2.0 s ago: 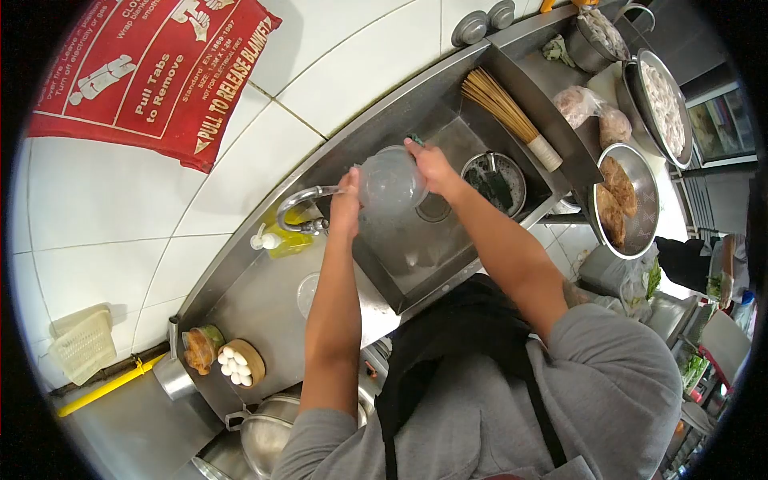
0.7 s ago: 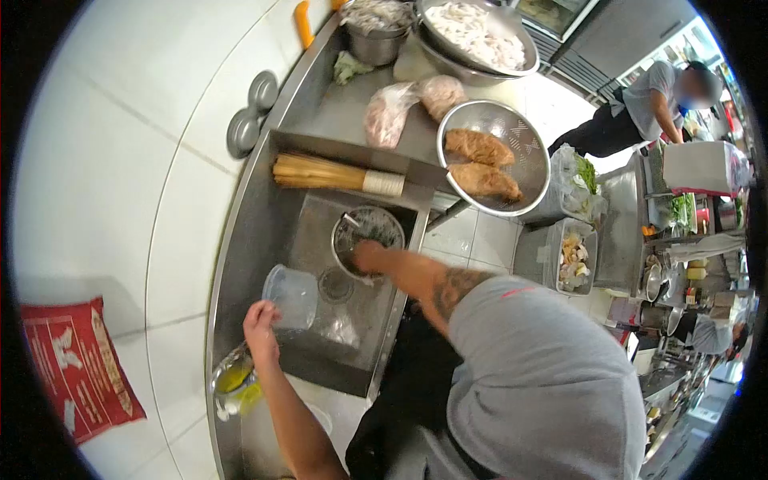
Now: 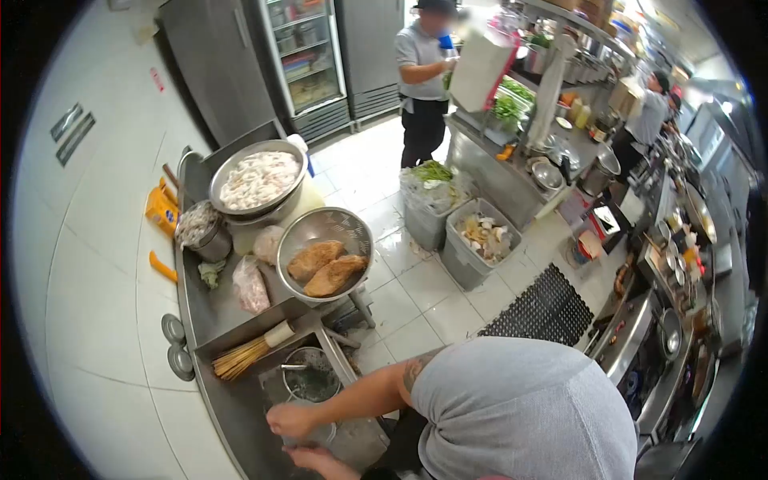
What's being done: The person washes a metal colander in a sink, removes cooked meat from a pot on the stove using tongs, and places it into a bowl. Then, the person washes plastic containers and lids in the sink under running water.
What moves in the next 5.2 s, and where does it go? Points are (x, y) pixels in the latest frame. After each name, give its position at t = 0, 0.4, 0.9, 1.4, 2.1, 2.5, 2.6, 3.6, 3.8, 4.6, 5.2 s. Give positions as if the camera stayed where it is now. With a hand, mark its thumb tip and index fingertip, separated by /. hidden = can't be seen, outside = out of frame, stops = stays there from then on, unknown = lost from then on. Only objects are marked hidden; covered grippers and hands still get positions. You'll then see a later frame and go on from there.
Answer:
clear round plastic container: (311, 428) (299, 443) (302, 461) (319, 452) (274, 455) (271, 456) (266, 457) (291, 468) (291, 475) (279, 459) (290, 462)
green scouring pad: hidden hidden hidden hidden hidden (284, 454) (285, 447) outside (254, 479) (267, 431) (306, 403)
left hand: (281, 449)/(292, 442) (285, 460)/(289, 451) (273, 471)/(278, 461) (277, 454)/(285, 444) (254, 469)/(266, 450) (268, 474)/(268, 468) (273, 477)/(279, 476) outside/(284, 475) outside/(283, 478) outside (283, 471)/(293, 470)
right hand: (278, 430)/(274, 422) (282, 441)/(275, 437) (281, 474)/(264, 464) (287, 461)/(292, 453) (292, 475)/(277, 469) (282, 457)/(272, 450) (279, 445)/(273, 440) (316, 472)/(304, 473) (266, 475)/(252, 471) (271, 440)/(275, 426) (303, 471)/(292, 469)

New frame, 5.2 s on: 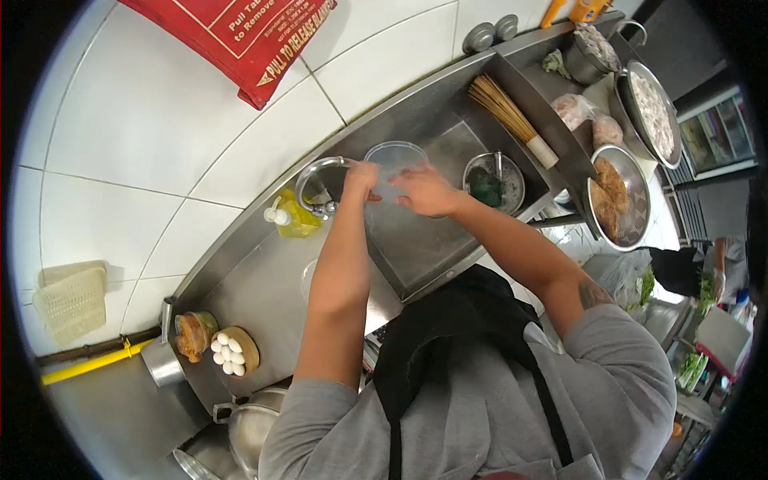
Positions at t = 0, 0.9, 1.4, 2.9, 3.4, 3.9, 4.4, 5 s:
clear round plastic container: (395, 173) (388, 172) (375, 179) (401, 165) (381, 190) (390, 157) (389, 162) (371, 181)
left hand: (371, 164)/(372, 173) (372, 165)/(363, 164) (354, 186)/(346, 182) (372, 156)/(366, 152) (379, 199)/(379, 188) (373, 146)/(360, 146) (368, 167)/(361, 171) (358, 190)/(353, 191)
right hand: (400, 193)/(396, 179) (388, 178)/(393, 185) (358, 188)/(360, 191) (412, 149)/(401, 128) (349, 179)/(353, 190) (405, 153)/(396, 134) (368, 186)/(366, 192) (372, 175)/(361, 172)

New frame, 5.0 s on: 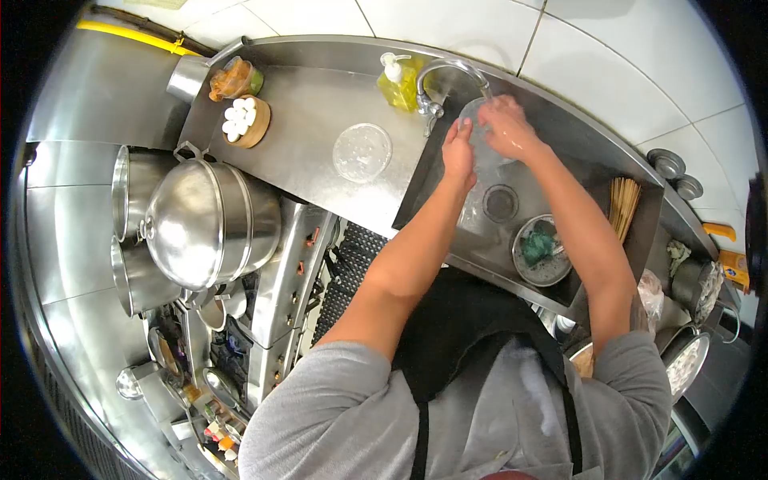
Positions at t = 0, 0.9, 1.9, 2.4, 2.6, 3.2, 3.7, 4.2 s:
clear round plastic container: (484, 132) (506, 142) (493, 131) (474, 135) (455, 146) (342, 166) (320, 161) (320, 161)
clear round plastic lid: (361, 152) (361, 152) (361, 152) (361, 152) (361, 152) (366, 138) (479, 147) (500, 143)
left hand: (468, 124)/(463, 120) (485, 134)/(493, 135) (498, 122)/(485, 97) (482, 173)/(504, 158) (461, 180)/(482, 161) (356, 199)/(369, 180) (289, 168)/(271, 177) (497, 124)/(494, 116)
right hand: (491, 128)/(487, 116) (537, 153)/(516, 152) (508, 160)/(493, 158) (485, 117)/(474, 116) (477, 123)/(470, 126) (396, 186)/(384, 169) (502, 150)/(502, 148) (524, 124)/(520, 117)

